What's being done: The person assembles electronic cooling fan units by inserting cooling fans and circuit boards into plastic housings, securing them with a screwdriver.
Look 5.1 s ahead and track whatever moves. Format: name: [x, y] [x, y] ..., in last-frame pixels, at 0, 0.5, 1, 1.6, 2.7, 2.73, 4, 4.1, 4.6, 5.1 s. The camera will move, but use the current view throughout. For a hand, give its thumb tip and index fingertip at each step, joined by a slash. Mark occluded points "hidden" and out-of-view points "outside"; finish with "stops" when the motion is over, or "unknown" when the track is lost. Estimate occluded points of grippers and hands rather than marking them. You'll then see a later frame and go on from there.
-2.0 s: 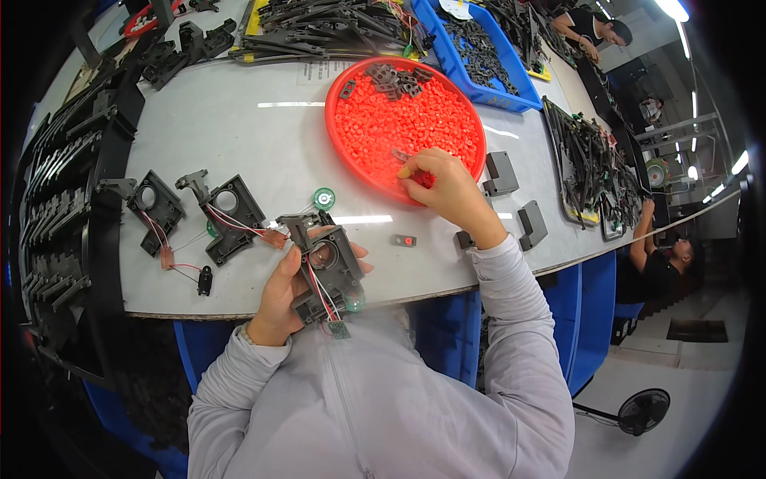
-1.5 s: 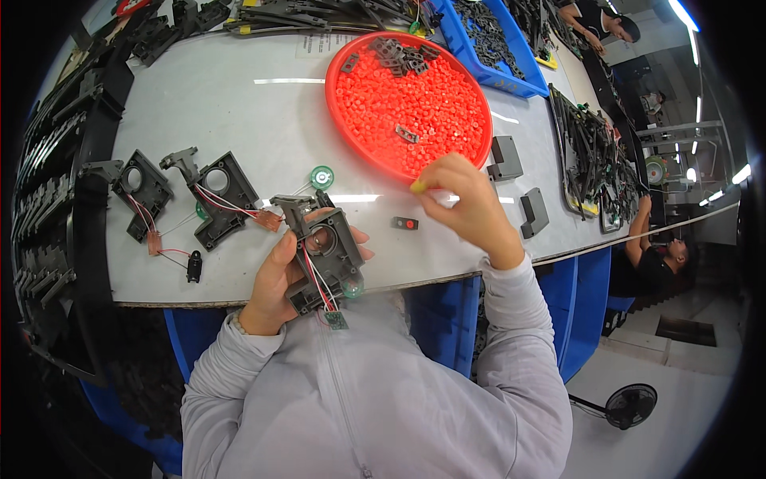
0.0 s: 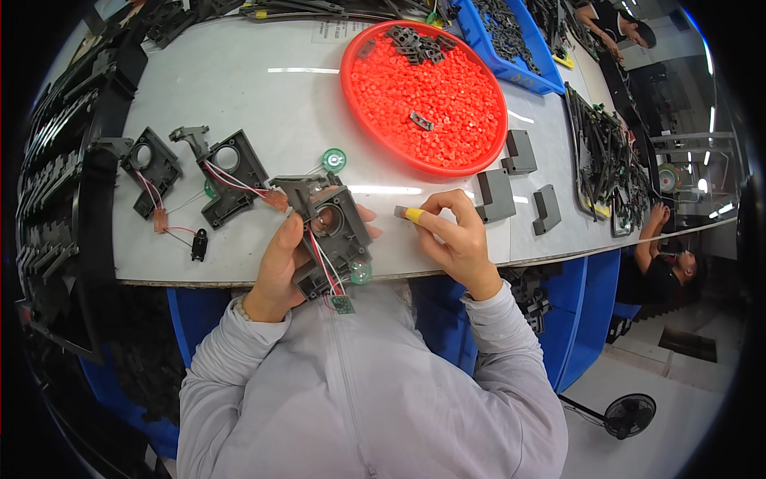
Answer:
gray plastic housing with wires: [332, 236] [334, 231] [335, 231] [325, 230] [333, 231] [334, 231] [308, 222] [304, 220] [292, 218] [292, 218]
small gray holder with red buttons: [407, 213] [392, 221] [388, 222] [368, 235] [364, 236] [362, 236] [359, 240] [356, 238] [343, 222] [340, 223]
small wired circuit board: [342, 304] hidden hidden hidden hidden hidden [354, 279] [344, 272] [372, 242] [362, 260]
small black wired module: hidden hidden hidden hidden hidden hidden hidden [377, 306] [389, 292] [400, 280]
left hand: [288, 209]/[348, 187] [301, 215]/[347, 173] [303, 212]/[347, 178] [293, 223]/[334, 174] [343, 272]/[328, 173] [345, 274]/[328, 174] [247, 244]/[299, 137] [245, 242]/[296, 138] [315, 223]/[286, 147] [321, 222]/[289, 150]
right hand: [423, 225]/[411, 213] [405, 229]/[400, 217] [408, 233]/[398, 226] [388, 245]/[387, 235] [382, 264]/[384, 249] [381, 264]/[383, 249] [376, 273]/[333, 292] [362, 268]/[336, 305] [379, 268]/[364, 255] [372, 253]/[356, 274]

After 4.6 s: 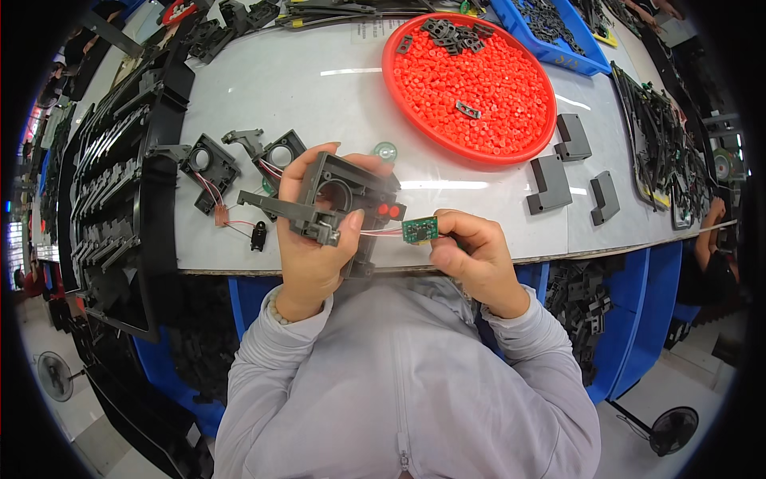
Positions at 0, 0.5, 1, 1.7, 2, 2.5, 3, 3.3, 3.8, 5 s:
gray plastic housing with wires: [340, 208] [339, 208] [343, 208] [343, 209] [342, 211] [346, 215] [343, 227] [344, 228] [351, 219] [339, 214]
small wired circuit board: [419, 230] [412, 249] [416, 239] [424, 224] [407, 221] [401, 219] [396, 218] [395, 216] [395, 212] [391, 209]
small black wired module: [438, 281] [450, 269] [450, 273] hidden hidden hidden hidden hidden hidden [448, 212]
left hand: [361, 212]/[330, 143] [366, 210]/[333, 146] [368, 212]/[340, 147] [374, 210]/[344, 147] [368, 220]/[343, 149] [370, 242]/[349, 153] [363, 270]/[339, 160] [365, 273]/[337, 160] [376, 254]/[338, 152] [351, 241]/[331, 146]
right hand: [425, 255]/[413, 244] [422, 241]/[408, 263] [427, 206]/[435, 248] [429, 230]/[436, 209] [416, 227]/[420, 208] [408, 227]/[421, 216] [404, 230]/[410, 214] [397, 240]/[417, 220] [410, 223]/[417, 193] [463, 213]/[462, 188]

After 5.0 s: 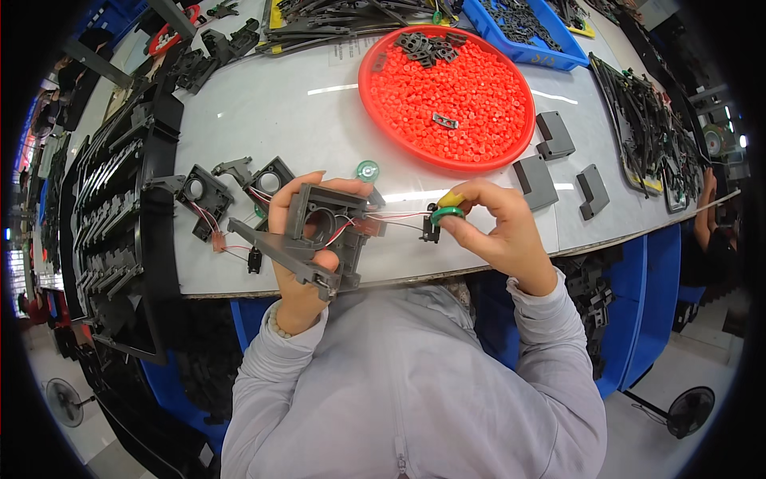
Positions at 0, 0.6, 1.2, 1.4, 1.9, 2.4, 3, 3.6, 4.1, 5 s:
gray plastic housing with wires: [323, 235] [338, 227] [342, 233] [339, 231] [335, 224] [327, 216] [319, 215] [325, 229] [331, 233] [337, 243]
small wired circuit board: [371, 226] hidden hidden hidden hidden hidden [366, 204] [374, 227] [378, 226] [382, 227]
round green fan disc: [448, 216] [372, 247] [345, 224] [338, 217] [336, 208] [327, 201] [304, 201] [317, 219] [329, 223] [335, 233]
small black wired module: [431, 224] hidden hidden hidden hidden [417, 187] [404, 167] [415, 192] [375, 255] [368, 262]
left hand: [333, 260]/[313, 171] [339, 265]/[351, 174] [328, 249]/[365, 179] [322, 243]/[365, 180] [337, 217]/[352, 175] [334, 207]/[333, 160] [314, 202]/[304, 155] [330, 223]/[320, 166] [343, 224]/[324, 171] [347, 233]/[321, 183]
right hand: [446, 223]/[442, 200] [378, 274]/[373, 243] [360, 232]/[356, 213] [361, 234]/[354, 216] [363, 232]/[358, 211] [367, 242]/[354, 231] [410, 231]/[394, 210] [422, 191]/[421, 200] [380, 264]/[374, 266] [374, 253]/[366, 236]

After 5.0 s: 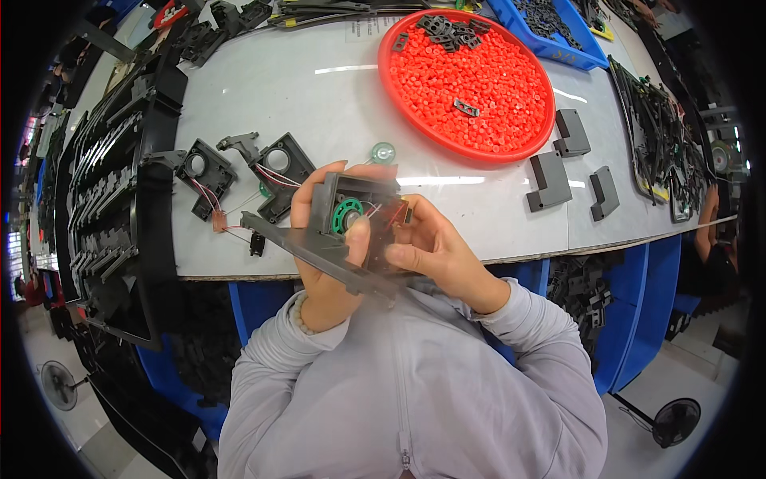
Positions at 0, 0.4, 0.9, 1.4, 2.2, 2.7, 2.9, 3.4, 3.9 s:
gray plastic housing with wires: [351, 228] [339, 219] [349, 217] [360, 210] [363, 210] [362, 207] [356, 207] [346, 210] [361, 212]
gray plastic cover: [549, 181] [549, 181] [549, 181] [552, 176] [414, 218] [399, 224] [394, 226] [375, 210] [386, 223]
small wired circuit board: [400, 213] [386, 207] [395, 206] [404, 205] hidden hidden hidden hidden hidden
round green fan disc: [348, 217] [336, 207] [349, 210] [349, 194] hidden hidden hidden hidden hidden
left hand: [362, 218]/[336, 163] [347, 210]/[325, 161] [361, 210]/[331, 161] [360, 197]/[347, 147] [325, 232]/[378, 155] [346, 254]/[376, 153] [355, 245]/[377, 153] [319, 238]/[358, 149] [352, 248]/[367, 155]
right hand: [388, 240]/[379, 221] [376, 250]/[370, 203] [380, 247]/[380, 205] [534, 180]/[561, 156] [420, 249]/[425, 184] [405, 249]/[406, 184] [398, 247]/[399, 181] [390, 285]/[413, 169] [400, 291]/[415, 180]

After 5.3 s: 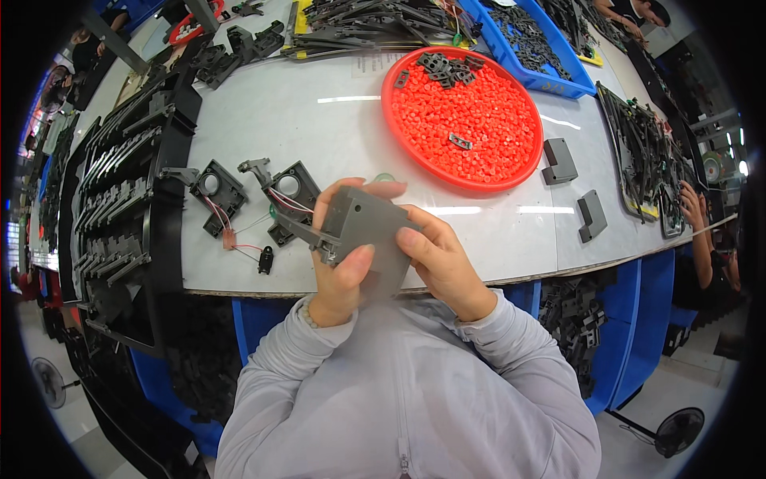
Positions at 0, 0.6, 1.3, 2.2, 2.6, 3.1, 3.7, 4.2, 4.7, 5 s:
gray plastic housing with wires: [357, 239] [352, 211] [178, 328] [121, 309] [115, 303] hidden hidden hidden hidden hidden
gray plastic housing with wires: [292, 198] [292, 198] [292, 198] [292, 198] [292, 198] [289, 202] [288, 225] [342, 255] [348, 224] [344, 226]
gray plastic cover: [373, 237] [363, 205] [187, 310] [129, 302] [125, 301] hidden hidden hidden hidden hidden
left hand: [369, 249]/[354, 175] [297, 199]/[350, 172] [177, 326]/[160, 289] [129, 314]/[119, 336] [128, 344]/[120, 356] [289, 190]/[264, 212] [288, 210]/[294, 196] [358, 241]/[336, 231] [334, 220]/[347, 198] [334, 223]/[342, 203]
right hand: [399, 231]/[373, 217] [356, 261]/[387, 164] [352, 306]/[318, 212] [357, 255]/[341, 189] [408, 248]/[393, 196] [484, 229]/[486, 208] [481, 150]/[483, 140] [471, 161]/[475, 155] [475, 141]/[478, 139] [466, 139]/[468, 138]

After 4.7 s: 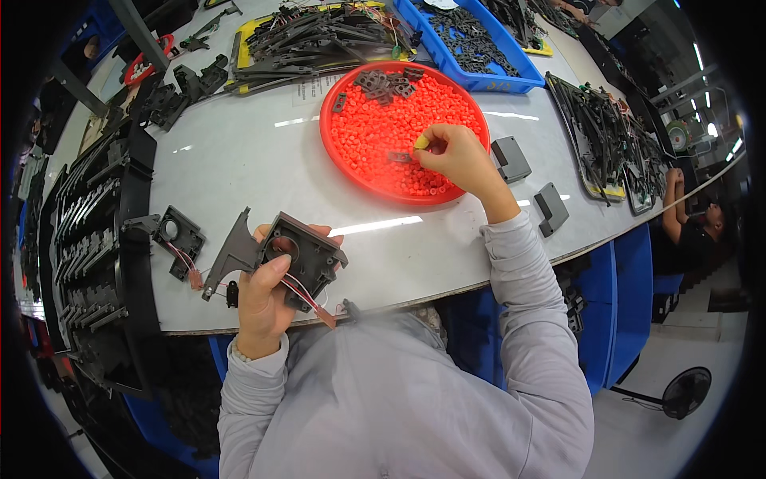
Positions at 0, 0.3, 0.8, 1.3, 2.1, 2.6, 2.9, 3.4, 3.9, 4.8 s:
gray plastic housing with wires: [293, 259] [292, 261] [295, 262] [295, 261] [290, 257] [285, 249] [272, 253] [286, 258] [281, 257] [273, 269]
small gray holder with red buttons: [400, 157] [400, 157] [400, 157] [400, 157] [400, 155] [399, 160] [365, 231] [330, 251] [314, 250] [314, 258]
left hand: [282, 256]/[294, 232] [283, 258]/[290, 237] [286, 258]/[291, 242] [283, 256]/[296, 227] [281, 253]/[285, 233] [268, 250]/[280, 224] [270, 266]/[279, 216] [307, 270]/[287, 231] [319, 273]/[274, 232] [296, 297]/[271, 208]
right hand: [419, 153]/[422, 151] [411, 153]/[413, 151] [408, 155]/[411, 152] [425, 177]/[432, 174] [411, 158]/[407, 150] [408, 170]/[397, 156] [385, 231]/[377, 222] [366, 273]/[350, 256] [344, 264]/[337, 257] [327, 271]/[323, 255]

